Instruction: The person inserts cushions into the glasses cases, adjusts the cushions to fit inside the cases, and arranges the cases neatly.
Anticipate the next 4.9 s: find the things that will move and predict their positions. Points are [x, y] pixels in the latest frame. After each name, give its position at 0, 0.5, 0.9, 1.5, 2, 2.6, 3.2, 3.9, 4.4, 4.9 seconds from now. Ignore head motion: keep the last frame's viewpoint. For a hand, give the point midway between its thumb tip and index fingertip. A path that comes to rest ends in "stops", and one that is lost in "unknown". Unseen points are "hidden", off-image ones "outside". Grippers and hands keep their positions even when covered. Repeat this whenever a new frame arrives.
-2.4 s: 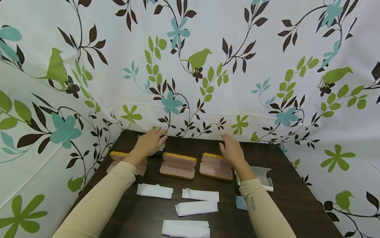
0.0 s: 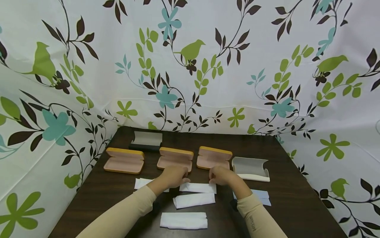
folded white cloth: [198, 188] [197, 188] [197, 188] [197, 185] [196, 184] [198, 178] [197, 177] [198, 175] [201, 171] [209, 169]
left hand: [184, 184] [182, 188] [180, 189] [180, 185] [180, 184] [181, 180] [180, 178] [181, 175] [185, 170] [194, 169]
right hand: [210, 185] [211, 191] [212, 193] [212, 190] [213, 188] [212, 183] [210, 180] [212, 180] [214, 177] [222, 172]

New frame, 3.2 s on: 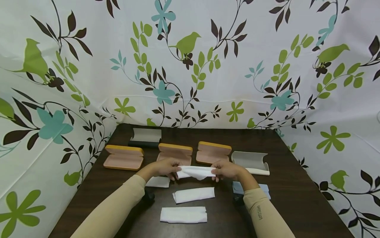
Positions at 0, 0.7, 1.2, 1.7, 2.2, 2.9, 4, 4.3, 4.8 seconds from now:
folded white cloth: [196, 173] [197, 171] [200, 167] [208, 164] [215, 160] [216, 154] [212, 157] stops
left hand: [178, 173] [179, 171] [184, 166] [193, 164] [199, 157] [202, 151] [201, 167] [199, 166] [203, 165]
right hand: [209, 176] [210, 175] [213, 172] [221, 168] [226, 165] [228, 159] [226, 168] stops

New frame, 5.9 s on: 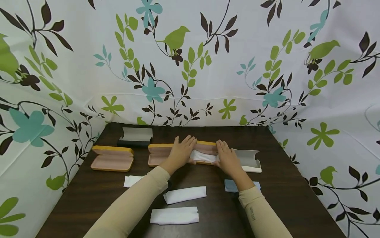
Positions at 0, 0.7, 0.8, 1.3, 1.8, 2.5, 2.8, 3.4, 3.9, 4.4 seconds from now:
folded white cloth: [185, 194] [185, 194] [185, 194] [185, 194] [185, 194] [183, 192] [182, 188] [178, 179] [173, 170] [169, 164]
left hand: [195, 152] [196, 158] [195, 161] [184, 168] [172, 191] [164, 197] [162, 191] [161, 182] [155, 172] [151, 166]
right hand: [214, 153] [216, 157] [216, 159] [211, 167] [198, 186] [199, 195] [198, 191] [193, 183] [187, 175] [182, 165]

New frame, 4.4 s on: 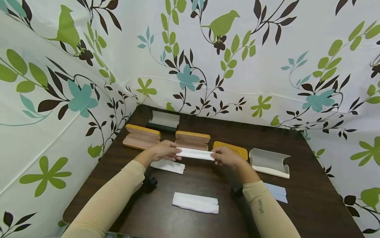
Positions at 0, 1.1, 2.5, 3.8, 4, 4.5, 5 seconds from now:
folded white cloth: [195, 154] [192, 146] stops
left hand: [179, 153] [174, 144] [173, 140] [174, 140] [175, 141] [173, 135] [175, 137]
right hand: [209, 157] [205, 148] [209, 141] [211, 141] [211, 140] [212, 140] [209, 143]

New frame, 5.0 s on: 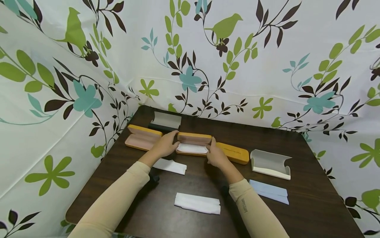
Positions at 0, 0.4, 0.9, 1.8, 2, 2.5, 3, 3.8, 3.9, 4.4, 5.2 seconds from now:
left hand: [177, 137] [178, 138] [180, 145] [179, 153] [179, 152] [178, 152] [171, 157] [159, 165] [158, 166] [157, 165] [160, 159]
right hand: [210, 144] [212, 140] [207, 139] [210, 157] [210, 158] [209, 158] [197, 161] [178, 171] [179, 172] [181, 170] [181, 165]

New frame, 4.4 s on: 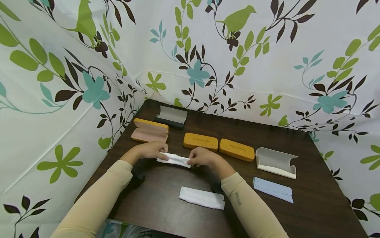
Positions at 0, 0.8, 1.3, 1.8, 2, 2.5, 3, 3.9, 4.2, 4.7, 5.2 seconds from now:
folded white cloth: [174, 159] [176, 156] [176, 154] [175, 150] [173, 149] [165, 143] [159, 141] [151, 134] stops
left hand: [163, 159] [166, 153] [166, 150] [162, 146] [161, 144] [152, 140] [146, 136] [139, 129] [136, 130] [131, 127] [129, 122]
right hand: [187, 165] [186, 161] [186, 160] [184, 155] [183, 152] [174, 146] [168, 144] [162, 138] [160, 138] [163, 135] [165, 133]

